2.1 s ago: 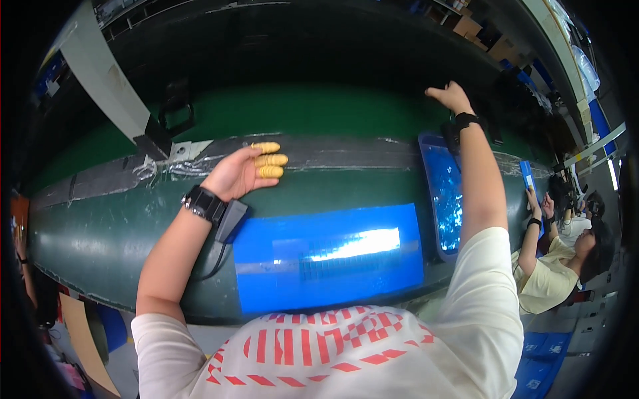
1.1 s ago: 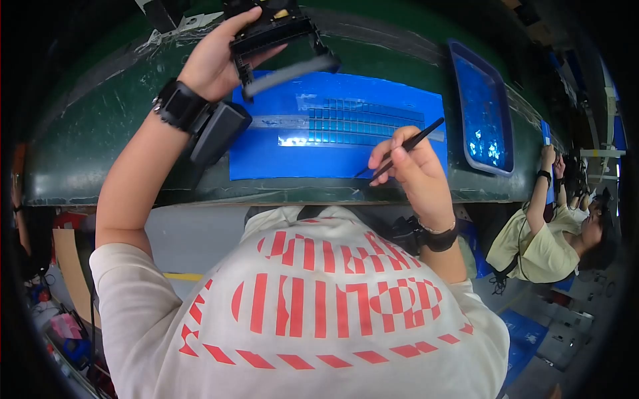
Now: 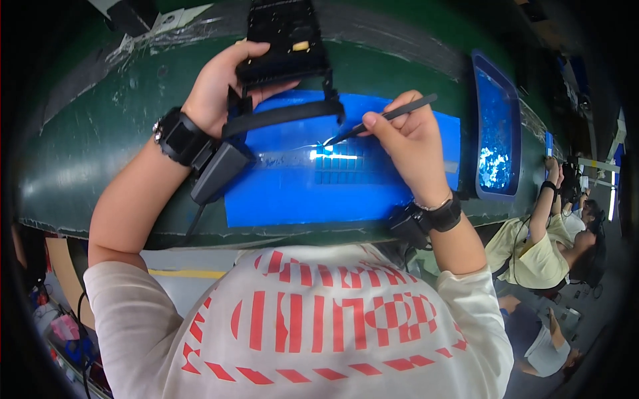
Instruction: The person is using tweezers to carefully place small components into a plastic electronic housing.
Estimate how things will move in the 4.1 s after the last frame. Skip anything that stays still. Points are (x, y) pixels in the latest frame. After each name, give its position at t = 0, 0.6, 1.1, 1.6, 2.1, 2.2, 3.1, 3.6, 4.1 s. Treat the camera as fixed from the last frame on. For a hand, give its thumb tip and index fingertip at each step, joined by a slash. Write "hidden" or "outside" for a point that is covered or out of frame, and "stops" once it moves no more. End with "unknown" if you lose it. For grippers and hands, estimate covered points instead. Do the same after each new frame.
dark metal tweezers: (381, 119) (480, 155) (473, 161) (519, 132) (462, 126) (460, 129) (439, 122) (468, 119) (438, 138)
black plastic housing: (286, 58) (342, 62) (358, 69) (378, 110) (403, 158) (403, 160) (386, 159) (348, 178) (346, 233)
small blue adhesive tab: hidden hidden hidden hidden (367, 167) (368, 166) (348, 157) (344, 175) (339, 197)
left hand: (263, 42)/(287, 48) (318, 41)/(335, 53) (329, 45)/(351, 56) (367, 154)/(343, 44) (376, 241)/(382, 73) (372, 240)/(380, 73) (360, 174)/(368, 82) (343, 139)/(359, 108) (347, 243)/(386, 197)
right hand: (374, 119)/(392, 109) (471, 158)/(480, 148) (465, 169)/(471, 153) (523, 124)/(527, 112) (463, 113)/(487, 98) (462, 113)/(484, 99) (440, 110)/(460, 96) (473, 111)/(497, 104) (423, 141)/(456, 111)

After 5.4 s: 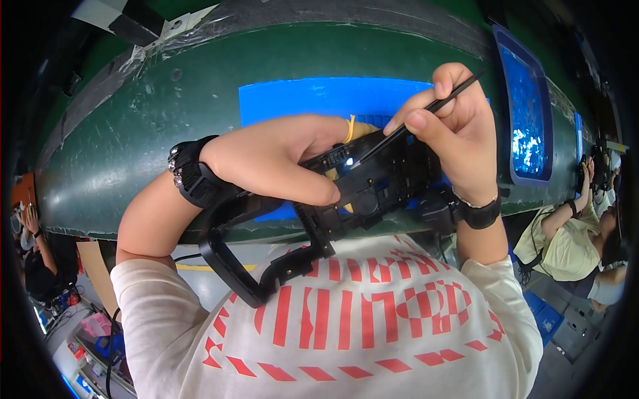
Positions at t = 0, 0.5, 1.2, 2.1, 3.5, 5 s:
dark metal tweezers: (417, 119) (544, 122) (539, 169) (546, 185) (593, 166) (483, 115)
black plastic housing: (334, 195) (334, 123) (293, 75) hidden hidden hidden
black plastic housing: hidden (500, 1) (500, 1) (500, 1) hidden (276, 32)
left hand: (331, 203)/(377, 152) (309, 124)/(357, 83) (262, 60)/(297, 45) unknown
right hand: (412, 115)/(437, 90) (550, 124)/(558, 124) (532, 164)/(542, 170) (545, 183)/(548, 188) (597, 158)/(589, 151) (491, 107)/(484, 113)

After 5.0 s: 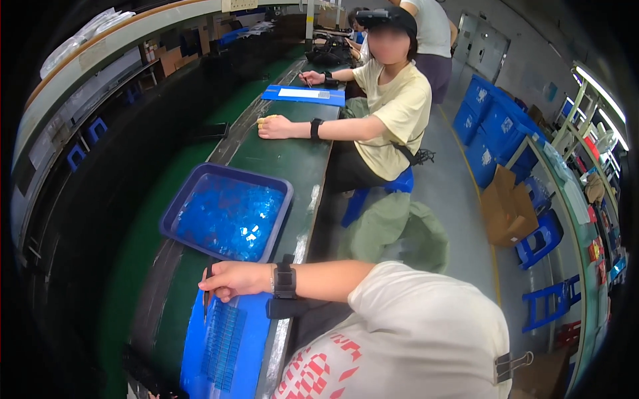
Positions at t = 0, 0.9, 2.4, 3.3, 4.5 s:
left hand: outside/(158, 391) (169, 398)/(159, 389) outside/(154, 386) (159, 393)/(154, 381) (150, 395)/(154, 388)

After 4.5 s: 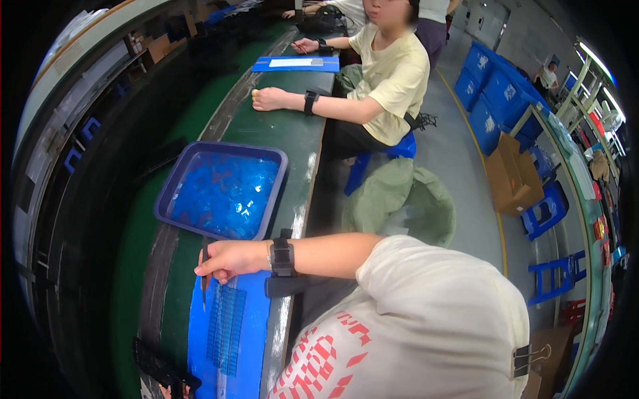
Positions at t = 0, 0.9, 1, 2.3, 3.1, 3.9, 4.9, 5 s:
dark metal tweezers: (205, 271) (213, 277) (213, 279) (197, 324) (187, 321) (186, 347) (180, 339) (179, 338)
black plastic housing: (163, 369) (169, 370) (170, 371) (172, 367) (178, 375) (202, 375) (210, 371) (214, 379)
small blue adhesive tab: hidden hidden hidden hidden (202, 352) (207, 383) hidden hidden
left hand: (162, 386)/(166, 378) (172, 382)/(162, 365) (173, 383)/(163, 366) (165, 379)/(165, 369) (169, 387)/(165, 367) (235, 393)/(184, 365) (202, 379)/(193, 362) (196, 379)/(193, 364)
right hand: (200, 273)/(205, 273) (211, 272)/(209, 272) (211, 274)/(209, 272) (191, 326)/(188, 308) (176, 322)/(173, 302) (177, 347)/(171, 331) (174, 342)/(169, 324) (173, 341)/(167, 322)

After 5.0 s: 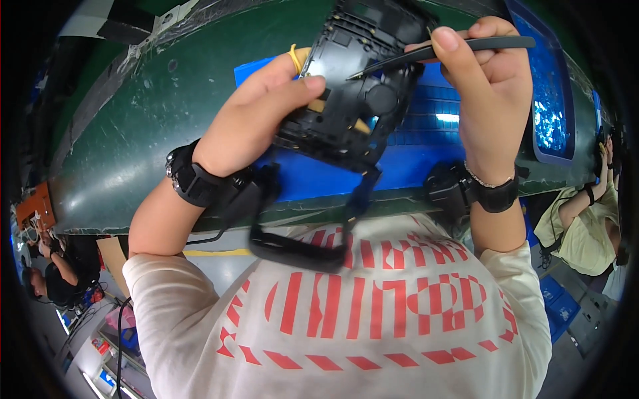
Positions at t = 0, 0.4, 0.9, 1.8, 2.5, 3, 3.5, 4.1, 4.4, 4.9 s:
dark metal tweezers: (441, 49) (409, 72) (405, 79) (505, 80) (618, 204) hidden hidden outside (496, 345) (450, 143)
black plastic housing: (337, 120) (334, 175) (336, 183) (328, 173) outside hidden hidden hidden hidden hidden
left hand: (323, 83)/(344, 68) (330, 169)/(372, 122) (328, 177)/(378, 132) (312, 179)/(367, 108) outside unknown
right hand: (440, 37)/(466, 27) (403, 74)/(438, 41) (406, 72)/(438, 43) (544, 70)/(542, 54) (622, 196)/(613, 187) unknown

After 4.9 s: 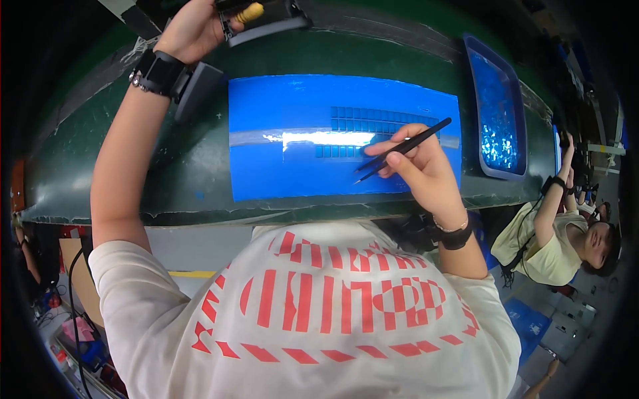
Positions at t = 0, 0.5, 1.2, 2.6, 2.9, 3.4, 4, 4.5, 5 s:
dark metal tweezers: (403, 149) (382, 109) (481, 82) (457, 87) (457, 84) (476, 80) (446, 91) (435, 90) (442, 92)
black plastic housing: (260, 10) (288, 46) (347, 69) (400, 107) (402, 98) (369, 124) (355, 170) (351, 170) (349, 169)
small blue adhesive tab: hidden hidden (429, 79) (376, 96) (374, 93) (373, 107) (372, 125) (367, 125) (360, 127)
left hand: outside (256, 19)/(281, 22) (345, 75)/(338, 20) (393, 164)/(404, 56) (390, 128)/(402, 55) (364, 91)/(374, 83) (341, 164)/(388, 122) (340, 160)/(384, 126) (339, 162)/(388, 122)
right hand: (393, 158)/(399, 142) (370, 113)/(388, 99) (482, 74)/(489, 70) (453, 80)/(472, 70) (448, 78)/(470, 71) (480, 75)/(498, 70) (440, 88)/(461, 72) (428, 89)/(451, 71) (435, 91)/(456, 72)

